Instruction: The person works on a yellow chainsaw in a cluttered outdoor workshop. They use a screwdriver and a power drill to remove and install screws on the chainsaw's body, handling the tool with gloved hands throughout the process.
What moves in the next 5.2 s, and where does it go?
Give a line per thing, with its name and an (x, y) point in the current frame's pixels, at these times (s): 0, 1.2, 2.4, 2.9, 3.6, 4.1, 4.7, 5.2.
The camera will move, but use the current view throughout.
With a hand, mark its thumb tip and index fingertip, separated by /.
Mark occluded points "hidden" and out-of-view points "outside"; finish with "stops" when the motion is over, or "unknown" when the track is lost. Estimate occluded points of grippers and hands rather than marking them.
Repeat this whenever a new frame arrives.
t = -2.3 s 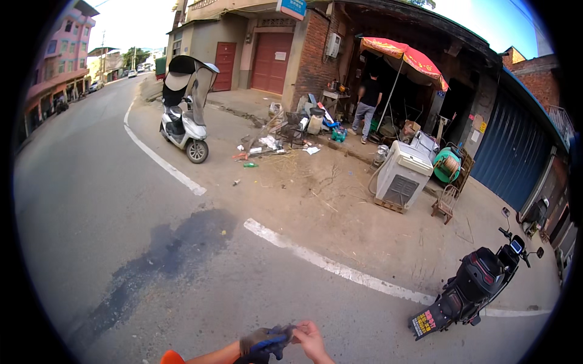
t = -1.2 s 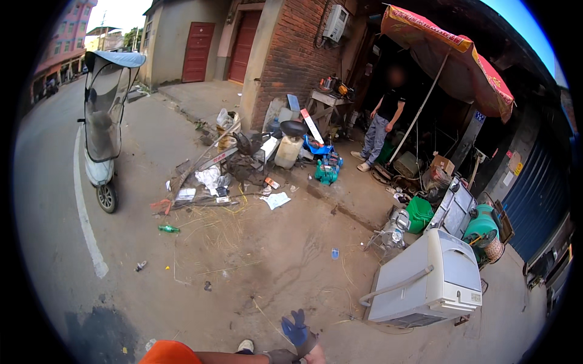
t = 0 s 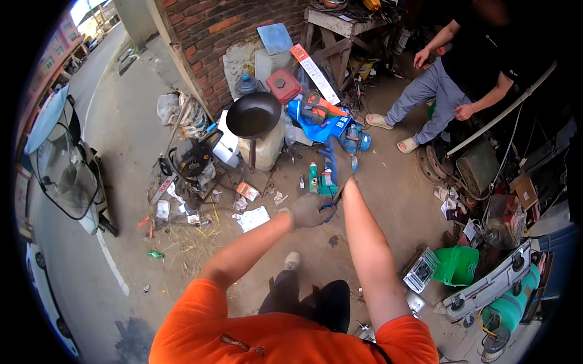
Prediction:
small black rubber mount with screw: hidden hidden (494, 92) (482, 90) (448, 48) (426, 26) (401, 5) (402, 5)
left hand: (336, 209)/(335, 209) (504, 143)/(507, 144) (492, 84)/(493, 82) (480, 83)/(482, 80) (447, 44)/(448, 45) (409, 16)/(407, 15) (397, 4)/(398, 3) (397, 3)/(395, 2)
right hand: (340, 139)/(334, 136) (521, 120)/(518, 107) (503, 104)/(498, 103) (503, 104)/(499, 103) (452, 50)/(451, 47) (414, 24)/(411, 21) (405, 6)/(400, 3) (405, 9)/(399, 8)

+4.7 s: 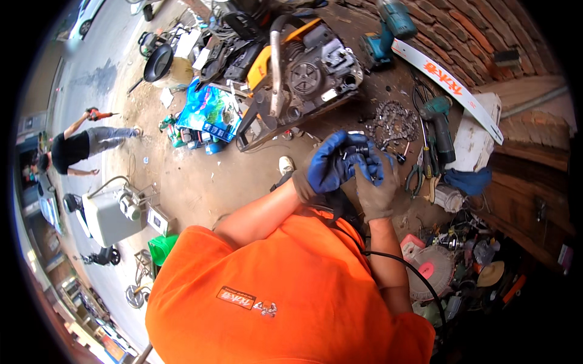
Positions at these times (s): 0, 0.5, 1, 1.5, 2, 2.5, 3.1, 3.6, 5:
small black rubber mount with screw: (357, 151) (332, 151) (305, 151) hidden hidden hidden hidden hidden (263, 259)
left hand: (344, 138)/(368, 143) (309, 129)/(330, 125) (285, 135)/(305, 122) (301, 161)/(319, 139) (276, 198)/(281, 172) (252, 207)/(251, 186) (224, 223)/(227, 212) (225, 251)/(239, 239) (246, 248)/(266, 248)
right hand: (360, 166)/(373, 151) (321, 162)/(330, 145) (306, 169)/(311, 157) (321, 183)/(328, 168) (298, 207)/(303, 193) (261, 217)/(262, 208) (250, 231)/(246, 220) (243, 251)/(231, 248) (266, 257)/(245, 240)

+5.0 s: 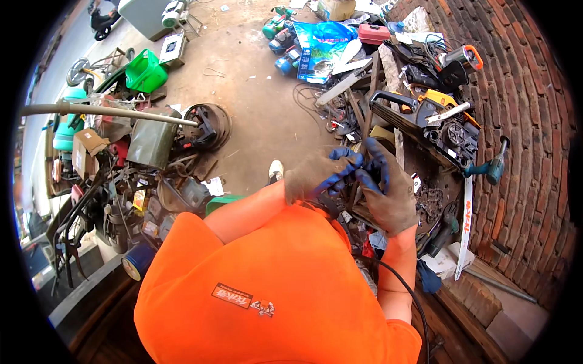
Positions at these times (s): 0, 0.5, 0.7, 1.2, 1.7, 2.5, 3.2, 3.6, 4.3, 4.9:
dark green cordless drill: (444, 231) (444, 231) (444, 231) (444, 231) (446, 229) (432, 292) (428, 288) (420, 289) (407, 276) (430, 277)
small black rubber mount with screw: (353, 173) (357, 185) (369, 196) (397, 222) (417, 213) (433, 196) (433, 190) (435, 197) (432, 207) hidden
left hand: (357, 150)/(360, 169) (357, 167)/(357, 184) (362, 182)/(360, 196) (397, 212)/(399, 224) (416, 206)/(419, 212) (434, 190)/(433, 196) (433, 189)/(436, 194) (433, 202)/(442, 207) (433, 208)/(433, 212) (414, 167)/(401, 161)
right hand: (363, 174)/(372, 145) (364, 184)/(367, 170) (366, 198)/(369, 186) (421, 257)/(424, 257) (439, 230)/(447, 234) (402, 288)/(418, 283) (401, 289)/(416, 279) (397, 291)/(405, 282) (394, 288)/(394, 267) (418, 278)/(423, 272)

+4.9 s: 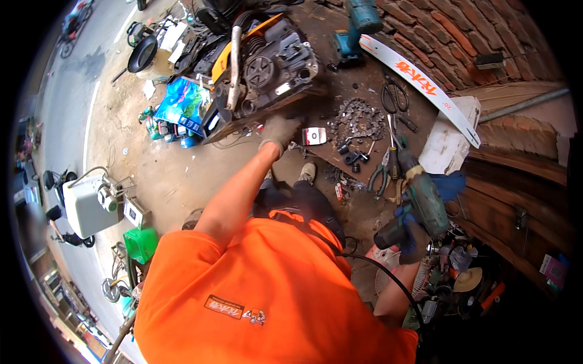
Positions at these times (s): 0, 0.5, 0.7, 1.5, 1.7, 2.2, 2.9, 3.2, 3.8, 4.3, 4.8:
yellow and black chainsaw: (252, 76) (252, 76) (252, 76) (252, 76) (252, 76) (253, 74) (264, 76) (265, 76) (267, 78) (265, 79) (263, 72)
dark green cordless drill: (424, 202) (412, 129) stops
left hand: (302, 119)/(291, 125) (292, 118)/(283, 119) (287, 134)/(286, 131) (272, 145)/(284, 149) (262, 149)/(269, 151) (230, 102)/(229, 71) (255, 110)/(245, 54) (250, 114)/(244, 55) (251, 116)/(243, 60) (249, 117)/(241, 61) (250, 112)/(233, 62)
right hand: (409, 219)/(417, 196) (409, 143)/(423, 117) (408, 140)/(423, 116) (270, 171)/(280, 143) (259, 159)/(273, 137) (255, 123)/(276, 111) (267, 125)/(287, 123) (265, 127)/(277, 125) (265, 125)/(271, 124) (261, 128)/(266, 131) (332, 146)/(340, 141)

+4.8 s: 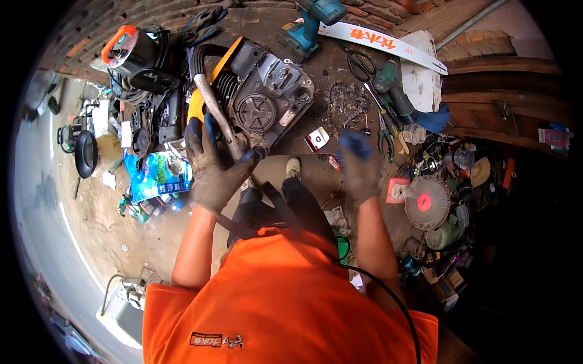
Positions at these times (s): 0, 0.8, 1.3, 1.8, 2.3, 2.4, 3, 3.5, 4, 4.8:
yellow and black chainsaw: (244, 111) (248, 114) (258, 116) (261, 116) (264, 115) (263, 114) (268, 112) (264, 111) (241, 117) (271, 107)
screwdriver with black and yellow handle: (384, 116) (413, 129) (302, 185) (280, 175) (297, 149) (297, 152) (277, 142) (316, 140) (324, 183) (294, 149)
small black rubber mount with screw: (259, 152) (264, 148) (269, 151) (274, 152) (276, 146) (276, 144) (282, 143) (280, 142) (256, 155) (288, 141)
left hand: (254, 157)/(204, 117) (257, 157)/(279, 147) (265, 154)/(284, 152) (272, 154)/(292, 152) (274, 151)/(292, 151) (275, 151)/(293, 149) (282, 149)/(297, 146) (275, 146)/(295, 145) (240, 166)/(233, 142) (280, 148)/(301, 141)
right hand: (340, 143)/(342, 134) (415, 153)/(420, 135) (316, 206)/(301, 180) (295, 206)/(281, 181) (313, 166)/(294, 151) (315, 167)/(296, 151) (293, 156)/(276, 147) (326, 159)/(308, 147) (338, 203)/(333, 179) (302, 165)/(285, 150)

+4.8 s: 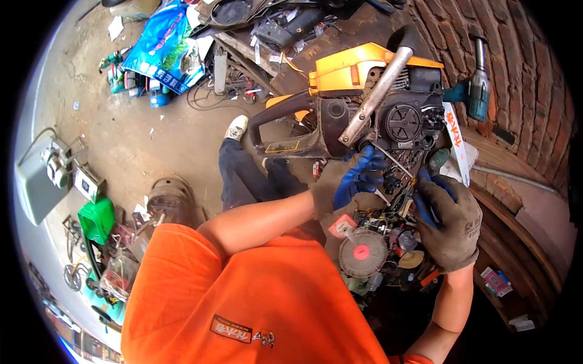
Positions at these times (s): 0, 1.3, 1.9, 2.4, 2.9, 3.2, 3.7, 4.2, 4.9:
yellow and black chainsaw: (378, 111) (383, 111) (383, 111) (372, 100) (378, 113) (380, 116) (378, 114) (372, 106) (375, 102)
screwdriver with black and yellow handle: (414, 180) (425, 174) (401, 172) (424, 158) (420, 161) (413, 162) (399, 177) (418, 205) (369, 208)
small black rubber mount with screw: (366, 147) (377, 145) (378, 147) (371, 138) (374, 151) (375, 153) (371, 149) (356, 139) (355, 141)
left hand: (364, 151)/(378, 159) (373, 148)/(382, 149) (376, 152)/(381, 150) (373, 145)/(381, 147) (376, 156)/(383, 161) (371, 157)/(379, 164) (369, 151)/(377, 165) (356, 143)/(366, 155) (340, 149)/(353, 134)
right hand: (424, 202)/(426, 183) (439, 194)/(437, 179) (421, 201)/(419, 186) (443, 179)/(435, 162) (436, 178)/(432, 164) (432, 183)/(425, 168) (412, 208)/(414, 184) (419, 224)/(426, 203) (361, 227)/(377, 209)

